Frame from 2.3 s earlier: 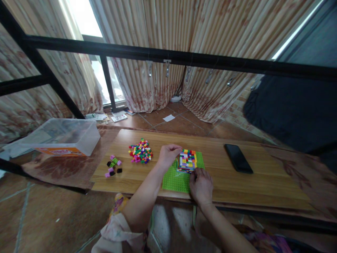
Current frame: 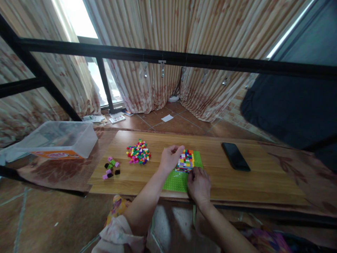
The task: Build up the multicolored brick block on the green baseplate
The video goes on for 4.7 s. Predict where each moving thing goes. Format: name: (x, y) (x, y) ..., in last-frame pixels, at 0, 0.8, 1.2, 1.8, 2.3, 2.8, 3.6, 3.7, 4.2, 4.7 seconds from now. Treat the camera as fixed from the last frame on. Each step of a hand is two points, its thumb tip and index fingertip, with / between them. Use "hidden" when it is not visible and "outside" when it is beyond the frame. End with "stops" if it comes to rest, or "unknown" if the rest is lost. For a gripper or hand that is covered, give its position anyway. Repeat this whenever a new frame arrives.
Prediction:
left hand: (184, 149)/(183, 153) (185, 154)/(184, 150) (141, 155)/(147, 152) (137, 163)/(141, 161) (140, 161)/(141, 162) (144, 155)/(144, 155) (177, 152)/(179, 153) (181, 152)/(182, 153) (187, 153)/(187, 155) (186, 152)/(188, 153)

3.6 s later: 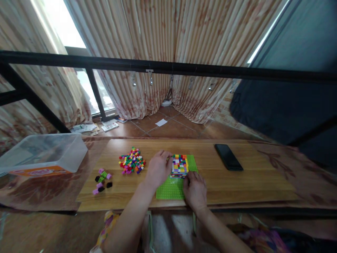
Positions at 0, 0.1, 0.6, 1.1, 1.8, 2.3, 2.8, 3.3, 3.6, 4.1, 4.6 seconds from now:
left hand: (171, 158)/(173, 159) (175, 158)/(176, 159) (181, 158)/(181, 160) (180, 157)/(182, 158) (182, 161)/(183, 162) (183, 161)/(185, 161) (179, 159)/(183, 156) (179, 155)/(183, 153) (181, 155)/(184, 155) (182, 155)/(185, 156) (154, 151)/(158, 151)

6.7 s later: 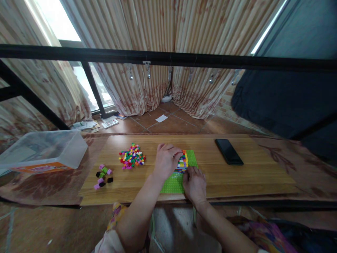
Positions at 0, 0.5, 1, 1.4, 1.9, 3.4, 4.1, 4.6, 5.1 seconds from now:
left hand: (182, 153)/(183, 155) (182, 155)/(182, 157) (181, 154)/(182, 156) (180, 156)/(182, 157) (183, 161)/(184, 162) (139, 165)/(143, 164) (148, 157)/(150, 157) (175, 152)/(180, 153) (177, 153)/(183, 152)

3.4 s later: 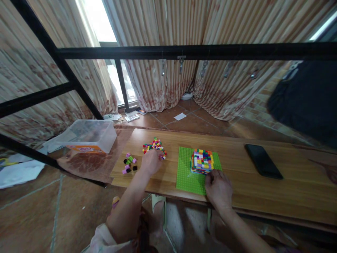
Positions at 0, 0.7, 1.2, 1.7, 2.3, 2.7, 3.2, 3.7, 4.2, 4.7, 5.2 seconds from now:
left hand: (160, 158)/(164, 157) (170, 152)/(172, 152) (200, 150)/(205, 152) (202, 151)/(208, 152) (202, 152)/(209, 145) (202, 151)/(208, 144) (203, 153)/(209, 144) (202, 153)/(207, 144) (185, 152)/(188, 144) (178, 152)/(181, 147) (139, 149)/(144, 145)

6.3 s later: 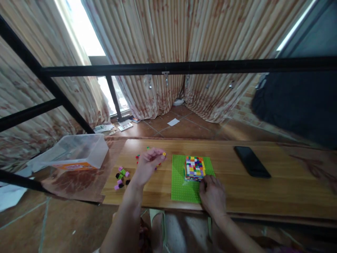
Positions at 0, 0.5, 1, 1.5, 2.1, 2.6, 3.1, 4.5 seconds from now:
small yellow brick: (164, 154) (193, 162) hidden hidden hidden hidden hidden hidden
left hand: (166, 157)/(165, 155) (191, 163)/(196, 164) (196, 163)/(201, 166) (196, 164)/(199, 159) (198, 164)/(197, 166) (199, 166)/(198, 168) (188, 162)/(193, 157) (152, 151)/(151, 152)

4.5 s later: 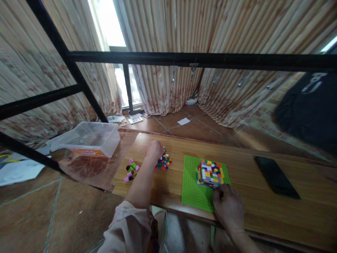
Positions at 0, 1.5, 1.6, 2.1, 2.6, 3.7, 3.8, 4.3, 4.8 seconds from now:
small light-colored brick: hidden (210, 163) (212, 167) (215, 169) hidden hidden hidden hidden hidden
left hand: (163, 148)/(162, 149) (216, 169)/(213, 163) (216, 171)/(215, 166) (217, 171)/(217, 169) (216, 174)/(218, 170) (217, 173)/(217, 178) (217, 174)/(217, 179) (214, 173)/(219, 175) (165, 152)/(168, 152)
right hand: (218, 189)/(217, 193) (218, 187)/(214, 187) (218, 187)/(214, 187) (217, 187)/(213, 186) (217, 186)/(213, 187) (218, 187)/(214, 186) (217, 187)/(213, 187) (218, 187)/(215, 188) (218, 188)/(216, 189)

